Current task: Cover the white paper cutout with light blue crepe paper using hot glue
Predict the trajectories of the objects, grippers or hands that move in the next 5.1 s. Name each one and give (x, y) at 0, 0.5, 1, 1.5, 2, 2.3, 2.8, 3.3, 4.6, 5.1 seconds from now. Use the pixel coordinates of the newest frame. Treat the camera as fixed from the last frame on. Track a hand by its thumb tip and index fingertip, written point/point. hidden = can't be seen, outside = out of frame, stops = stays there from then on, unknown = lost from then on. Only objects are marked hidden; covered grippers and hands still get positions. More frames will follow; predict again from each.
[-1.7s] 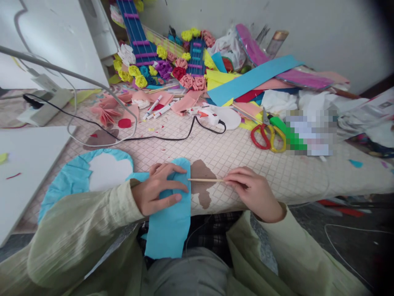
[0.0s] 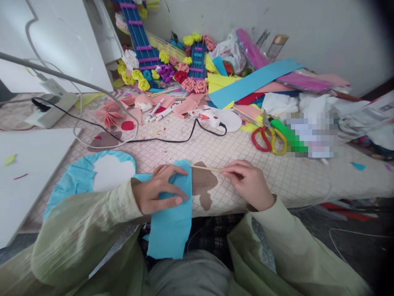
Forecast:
thin wooden stick: (211, 169) (210, 166) (210, 176) (210, 180) (212, 190) (212, 192) (236, 160) (245, 160) stops
white cutout with light blue crepe paper: (127, 177) (127, 177) (127, 177) (127, 177) (127, 177) (127, 177) (127, 177) (127, 177) (115, 171) (148, 204)
left hand: (182, 202)/(188, 202) (182, 202)/(188, 201) (181, 203)/(188, 202) (181, 203)/(187, 201) (181, 203)/(188, 201) (181, 200)/(188, 201) (177, 194)/(183, 198) (177, 195)/(185, 187) (154, 192)/(161, 173) (145, 179)/(153, 165)
right hand: (227, 171)/(222, 174) (227, 171)/(220, 171) (228, 178)/(222, 179) (229, 183)/(224, 184) (231, 191)/(225, 193) (232, 193)/(226, 195) (246, 164)/(240, 162) (203, 187)/(189, 176) (186, 219)/(188, 218) (212, 155)/(207, 155)

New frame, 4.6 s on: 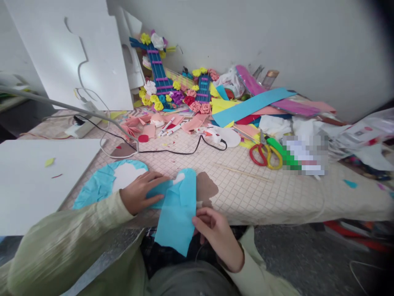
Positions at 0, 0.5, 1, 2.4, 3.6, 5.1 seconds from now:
white cutout with light blue crepe paper: (134, 175) (157, 207) (158, 205) (164, 197) (135, 182) (149, 167)
white hot glue gun: (212, 136) (212, 136) (212, 136) (212, 136) (216, 113) (227, 140)
left hand: (164, 195)/(171, 179) (157, 184)/(164, 172) (159, 176)/(164, 168) (192, 168)/(198, 160) (166, 200)/(170, 169) (197, 176)/(196, 176)
right hand: (191, 219)/(192, 220) (214, 166)/(210, 166) (212, 170)/(203, 161) (208, 184)/(205, 171) (218, 126)/(219, 122) (222, 150)/(221, 151)

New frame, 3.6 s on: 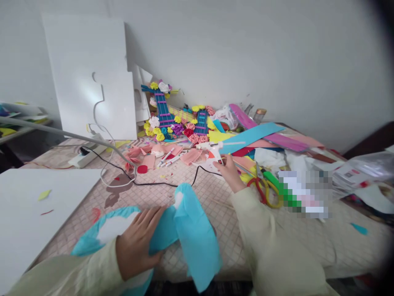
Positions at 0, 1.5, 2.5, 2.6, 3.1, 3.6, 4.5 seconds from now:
white cutout with light blue crepe paper: (128, 224) (142, 205) stops
white hot glue gun: (212, 149) (224, 179) (228, 200) (227, 202) (222, 206) stops
left hand: (159, 246)/(166, 209) (194, 216)/(194, 216) (190, 210)/(190, 213) stops
right hand: (214, 161)/(216, 157) (219, 189)/(218, 189) (226, 208)/(224, 206) (225, 210)/(224, 207) (221, 212)/(222, 208) (220, 212)/(222, 210) (220, 213)/(225, 212)

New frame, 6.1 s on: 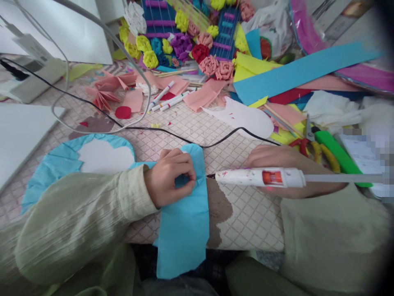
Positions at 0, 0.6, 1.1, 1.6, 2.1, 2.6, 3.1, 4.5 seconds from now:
thin wooden stick: hidden (277, 187) (277, 187) (267, 184) (241, 185) (234, 186) (234, 183) (229, 176)
white hot glue gun: (257, 177) (282, 93) (214, 96) (221, 113) stops
left hand: (193, 181)/(193, 185) (194, 184)/(198, 187) (193, 185)/(196, 187) (193, 182)/(197, 183) (195, 184)/(205, 170) (195, 186)/(204, 171) (194, 186)/(205, 173) (194, 186)/(207, 164)
right hand: (252, 181)/(254, 181) (259, 118)/(262, 130) (205, 102)/(211, 116) (262, 181)/(258, 174) (252, 183)/(238, 178) (246, 182)/(233, 180) (247, 182)/(235, 180) (248, 178)/(232, 176)

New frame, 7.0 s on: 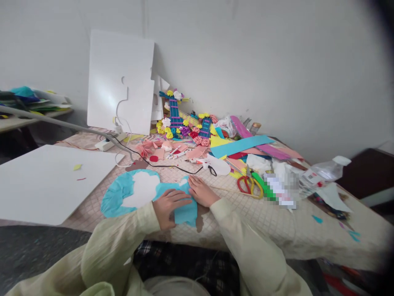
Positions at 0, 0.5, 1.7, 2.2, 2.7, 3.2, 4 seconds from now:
left hand: (174, 221)/(193, 203) (177, 195)/(183, 194) (173, 207)/(184, 196) (173, 212)/(181, 212) (168, 192)/(177, 188) (176, 197)/(176, 198) (175, 195)/(176, 197)
right hand: (189, 190)/(187, 180) (196, 186)/(191, 175) (186, 216)/(182, 207) (194, 210)/(192, 196) (194, 209)/(190, 198) (194, 199)/(190, 199) (189, 200)/(188, 199)

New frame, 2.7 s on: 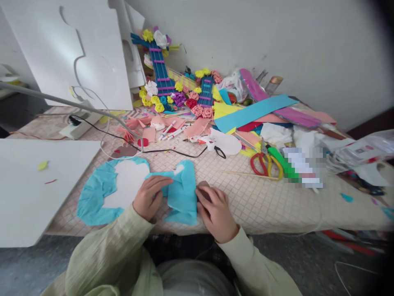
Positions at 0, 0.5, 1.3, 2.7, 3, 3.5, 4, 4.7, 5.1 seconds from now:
white cutout with light blue crepe paper: (137, 187) (137, 188) (138, 186) (139, 184) (133, 181) (134, 170) (139, 171) (133, 181) (132, 189)
left hand: (164, 189)/(176, 183) (176, 192)/(176, 193) (174, 191)/(175, 193) (169, 209)/(183, 197) (162, 199)/(165, 170) (157, 204)/(156, 164) (167, 200)/(166, 163) (163, 205)/(173, 175) (183, 222)/(184, 196)
right hand: (199, 205)/(193, 191) (198, 193)/(194, 192) (192, 194)/(191, 192) (204, 198)/(197, 186) (199, 201)/(190, 190) (206, 203)/(201, 172) (211, 235)/(219, 191) (209, 204)/(202, 191) (198, 200)/(192, 192)

